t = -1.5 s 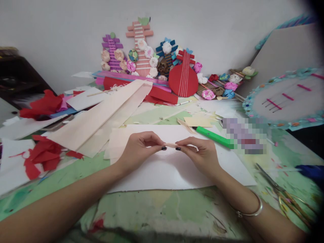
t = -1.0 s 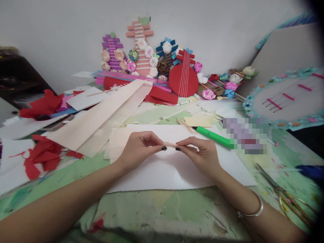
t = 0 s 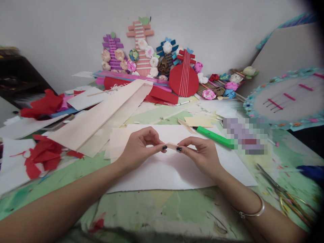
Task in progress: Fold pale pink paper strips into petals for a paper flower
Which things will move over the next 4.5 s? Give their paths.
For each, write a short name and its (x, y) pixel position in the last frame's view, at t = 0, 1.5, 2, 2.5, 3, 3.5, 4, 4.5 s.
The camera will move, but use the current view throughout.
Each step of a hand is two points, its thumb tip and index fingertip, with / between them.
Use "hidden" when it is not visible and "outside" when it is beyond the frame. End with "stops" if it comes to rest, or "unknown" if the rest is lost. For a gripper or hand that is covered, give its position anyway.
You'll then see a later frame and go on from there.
pale pink folded paper petal: (172, 146) (170, 153) (171, 153) (171, 145) (172, 141) (171, 138) (171, 137) (168, 137)
pale pink folded paper petal: (186, 126) (186, 126) (186, 126) (186, 126) (186, 126) (186, 126) (184, 124) (173, 142)
left hand: (167, 146)/(159, 144) (170, 153)/(164, 149) (169, 154)/(167, 145) (162, 146)/(164, 146) (162, 143)/(160, 144) (159, 137)/(159, 138) (158, 136)/(159, 138) (158, 133)/(157, 134)
right hand: (179, 148)/(179, 149) (176, 152)/(171, 154) (175, 152)/(174, 148) (180, 146)/(179, 146) (186, 141)/(184, 141) (194, 135)/(186, 131) (193, 134)/(185, 130) (180, 148)/(177, 140)

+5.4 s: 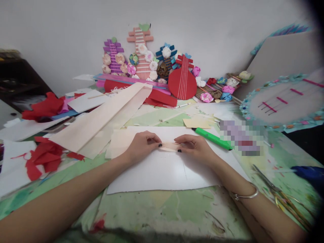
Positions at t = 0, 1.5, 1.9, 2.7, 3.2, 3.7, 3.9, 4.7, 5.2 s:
left hand: (160, 144)/(161, 144) (161, 148)/(165, 137) (162, 147)/(168, 144) (163, 149)/(165, 150) (161, 146)/(162, 143) (161, 145)/(161, 148) (160, 146)/(160, 148) (162, 147)/(165, 148) (164, 153)/(164, 153)
right hand: (179, 148)/(175, 142) (182, 147)/(178, 144) (182, 147)/(178, 146) (182, 148)/(178, 151) (179, 153)/(178, 152) (179, 154)/(178, 153) (179, 154)/(179, 153) stops

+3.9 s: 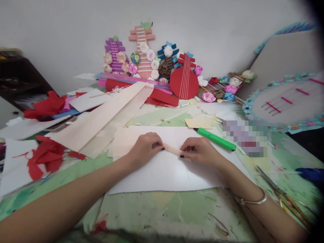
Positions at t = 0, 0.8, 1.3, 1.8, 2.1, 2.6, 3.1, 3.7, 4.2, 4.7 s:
pale pink folded paper petal: (172, 150) (173, 151) (173, 151) (173, 146) (174, 145) (173, 143) (172, 148) (171, 148) (169, 154) (168, 155)
left hand: (162, 146)/(162, 148) (164, 147)/(167, 148) (166, 154)/(166, 154) (164, 150)/(165, 153) (164, 148)/(166, 149) (161, 143)/(167, 141) (163, 146)/(169, 145) (164, 147)/(169, 145) (165, 147)/(165, 149) (160, 142)/(163, 143)
right hand: (181, 155)/(181, 153) (182, 154)/(181, 155) (184, 152)/(182, 156) (184, 149)/(182, 151) (185, 147)/(183, 148) (185, 146)/(179, 137) (182, 147)/(177, 145) (181, 147)/(174, 146) (176, 149)/(172, 147) (180, 145)/(174, 143)

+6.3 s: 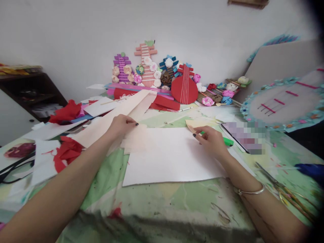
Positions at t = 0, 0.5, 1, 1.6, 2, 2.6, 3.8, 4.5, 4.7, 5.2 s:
pale pink paper strip: (135, 137) (155, 113) (175, 153) (172, 153) (172, 153) (173, 153) (174, 158) stops
left hand: (138, 125)/(137, 126) (160, 113)/(162, 113) (172, 156)/(173, 158) (166, 157)/(169, 160) (166, 157)/(171, 161) (167, 153)/(170, 158) (169, 158)/(171, 155) (172, 156)/(174, 155) stops
right hand: (196, 135)/(194, 131) (191, 137)/(191, 126) (180, 154)/(174, 154) (182, 160)/(178, 162) (183, 160)/(179, 161) (180, 157)/(174, 161) (181, 155)/(176, 156) (178, 159)/(177, 158) stops

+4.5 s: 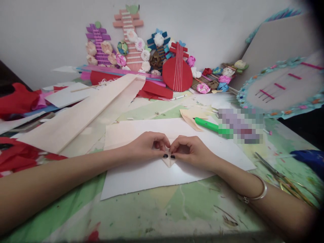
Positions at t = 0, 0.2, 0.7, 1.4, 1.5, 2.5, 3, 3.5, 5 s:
pale pink paper strip: (169, 154) (169, 153) (169, 154) (169, 153) (169, 153) (166, 147) (163, 147) (163, 147) (171, 150)
left hand: (166, 153)/(168, 151) (165, 153)/(170, 149) (166, 154)/(169, 151) (165, 153)/(164, 153) (165, 152)/(166, 156) (170, 186)/(167, 176) (172, 192)/(173, 167) (172, 193)/(173, 166) (163, 154)/(164, 153)
right hand: (173, 156)/(171, 154) (173, 155)/(171, 154) (173, 154)/(171, 154) (174, 155)/(167, 158) (174, 154)/(167, 158) (174, 154)/(168, 154) (175, 154)/(168, 149) (176, 155)/(169, 150) (181, 169)/(173, 172)

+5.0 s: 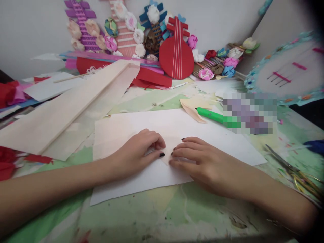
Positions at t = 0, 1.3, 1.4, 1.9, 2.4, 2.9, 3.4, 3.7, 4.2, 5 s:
left hand: (161, 150)/(162, 149) (160, 150)/(164, 147) (160, 150)/(164, 146) (161, 149)/(164, 147) (161, 150)/(164, 147) (162, 154)/(165, 142) (155, 146)/(161, 136) (155, 145)/(158, 133) (160, 154)/(166, 126) (155, 147)/(161, 124)
right hand: (182, 168)/(173, 171) (178, 176)/(167, 169) (177, 176)/(169, 171) (181, 176)/(174, 177) (180, 176)/(167, 170) (180, 177)/(168, 170) (182, 175)/(167, 171) (181, 176)/(168, 172) (181, 176)/(168, 173) (174, 173)/(169, 172)

